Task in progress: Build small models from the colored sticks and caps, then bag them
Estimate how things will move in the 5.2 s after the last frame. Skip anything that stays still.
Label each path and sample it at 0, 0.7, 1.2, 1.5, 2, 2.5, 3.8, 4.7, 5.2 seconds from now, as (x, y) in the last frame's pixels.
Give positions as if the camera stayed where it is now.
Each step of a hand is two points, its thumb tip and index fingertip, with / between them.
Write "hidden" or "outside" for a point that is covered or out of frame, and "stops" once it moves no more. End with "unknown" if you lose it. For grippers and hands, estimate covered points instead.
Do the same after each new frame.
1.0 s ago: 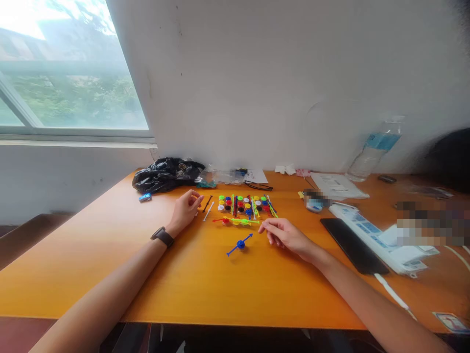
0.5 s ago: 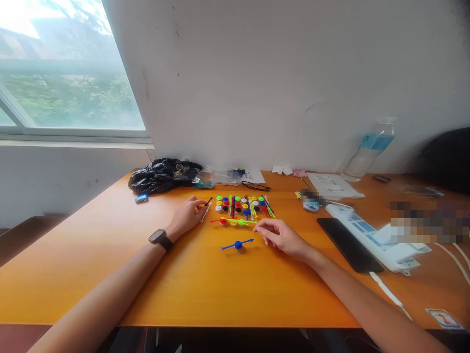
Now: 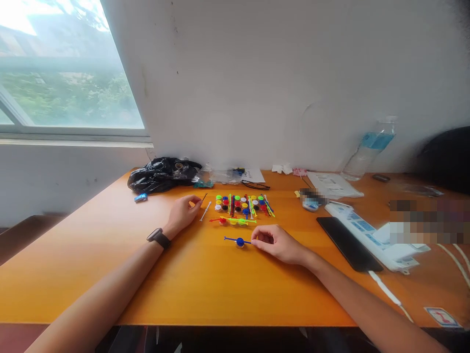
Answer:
blue arrow stick with blue cap: (240, 241) (260, 223) (253, 226) stops
black arrow stick: (203, 200) (197, 189) (199, 190) (198, 190) (226, 217) (243, 239) (244, 249) (246, 233) (224, 222)
white arrow stick: (205, 211) (205, 211) (205, 211) (205, 211) (205, 211) (205, 211) (209, 206) (250, 247) (244, 236)
left hand: (202, 202)/(201, 205) (196, 194)/(195, 196) (197, 195)/(196, 198) (197, 195)/(197, 197) (223, 219)/(223, 222) (239, 242)/(238, 243) (206, 210)/(205, 213) (242, 246)/(240, 249) (229, 223)/(229, 225)
right hand: (250, 241)/(254, 245) (268, 219)/(268, 217) (261, 223)/(263, 222) (260, 223)/(262, 221) (261, 221)/(262, 220) (248, 238)/(246, 238) (255, 242)/(253, 241) (252, 232)/(248, 228) (250, 235)/(250, 233)

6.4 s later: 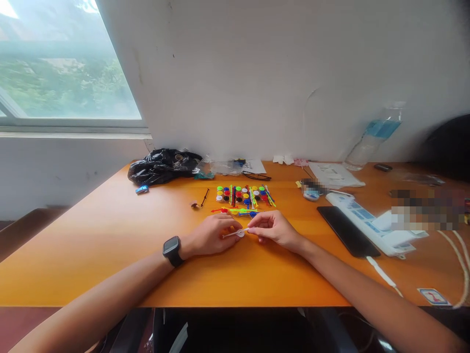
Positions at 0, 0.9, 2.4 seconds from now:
white arrow stick: (235, 233) (240, 233) (247, 230)
right hand: (249, 232)/(249, 230) (248, 232)/(252, 233) (251, 219)/(255, 228)

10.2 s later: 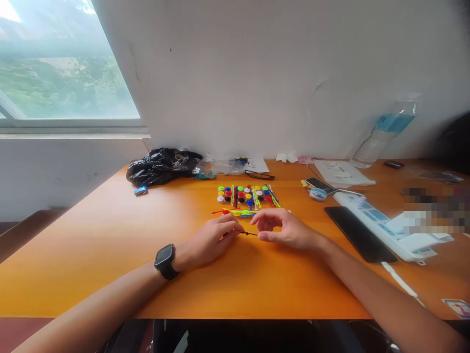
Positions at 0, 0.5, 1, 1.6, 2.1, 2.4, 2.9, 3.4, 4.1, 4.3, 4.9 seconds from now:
black arrow stick: (248, 233) (251, 243) (263, 255) (253, 246) (253, 247) (254, 245) (241, 242) (241, 241) (247, 240) stops
left hand: (238, 231)/(244, 235) (245, 239)/(243, 239) (261, 247)/(253, 248) (255, 260)/(251, 251) (253, 251)/(254, 247) (253, 250)/(253, 246) (251, 246)/(247, 244) (250, 243)/(250, 243) (250, 244)/(245, 248) (253, 248)/(244, 250) (238, 218)/(240, 218)
right hand: (258, 234)/(255, 228) (264, 241)/(258, 242) (265, 253)/(263, 252) (262, 246)/(258, 244) (259, 248)/(257, 246) (259, 247)/(259, 247) (251, 240)/(253, 240) (250, 235)/(251, 234) (248, 238)/(251, 235) (248, 239)/(253, 236) (255, 224)/(260, 228)

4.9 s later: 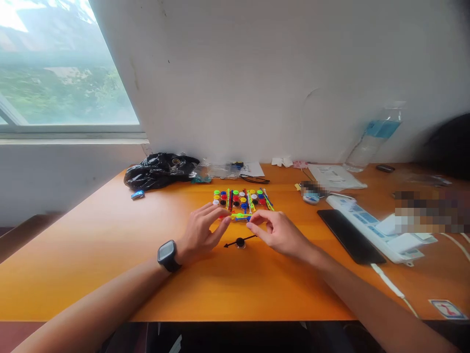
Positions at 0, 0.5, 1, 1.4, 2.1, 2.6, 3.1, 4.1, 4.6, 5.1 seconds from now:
blue arrow stick with blue cap: (249, 220) (249, 220) (249, 220) (243, 224) (236, 236) stops
black arrow stick: (240, 241) (240, 241) (240, 241) (240, 241) (244, 250) (244, 244) (245, 244) (240, 241) stops
red arrow stick with red cap: (220, 215) (220, 215) (221, 214) (224, 221) hidden hidden hidden (221, 230) stops
yellow arrow stick with yellow cap: (233, 217) (233, 217) (233, 217) (232, 219) hidden hidden hidden (228, 227) stops
green arrow stick with green cap: (240, 216) (240, 216) (240, 216) (241, 217) (243, 220) (244, 223) (245, 229) (239, 226) stops
clear plastic bag: (213, 170) (213, 170) (213, 170) (213, 170) (213, 170) (213, 170) (213, 170) (213, 170) (209, 169) (186, 150)
left hand: (231, 220)/(233, 221) (218, 202)/(219, 205) (224, 212)/(225, 213) (235, 228)/(235, 216) (242, 259)/(249, 219) (244, 250)/(250, 230) (246, 252)/(244, 227) (198, 182)/(205, 178) (196, 177)/(199, 179) (182, 140)/(184, 139)
right hand: (247, 226)/(252, 231) (256, 209)/(264, 222) (259, 216)/(256, 217) (250, 225)/(246, 227) (247, 237)/(249, 240) (252, 222)/(243, 221) (244, 234)/(242, 227) unknown

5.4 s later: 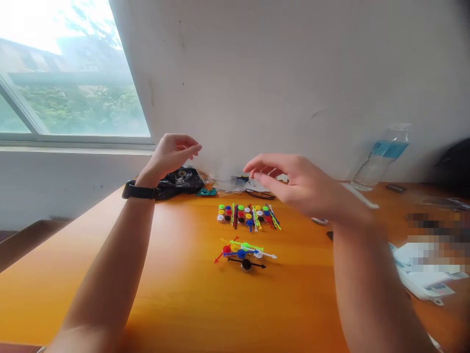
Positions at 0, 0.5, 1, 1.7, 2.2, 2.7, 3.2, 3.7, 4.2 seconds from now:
clear plastic bag: (209, 169) (230, 188) (252, 166) (241, 182) (242, 176) (237, 175) (236, 167) (232, 169) (243, 178)
left hand: (201, 148)/(199, 152) (229, 168)/(231, 171) (232, 185)/(229, 189) (222, 193)/(221, 196) (222, 186)/(223, 187) (219, 177)/(220, 178) (217, 145)/(224, 156) (241, 173)/(223, 140) (240, 191)/(245, 157)
right hand: (257, 176)/(246, 177) (241, 187)/(238, 189) (272, 153)/(277, 154) (260, 179)/(265, 182) (261, 170)/(261, 166) (256, 165)/(258, 163) (246, 164)/(238, 159) (248, 160)/(233, 160) (255, 161)/(239, 168)

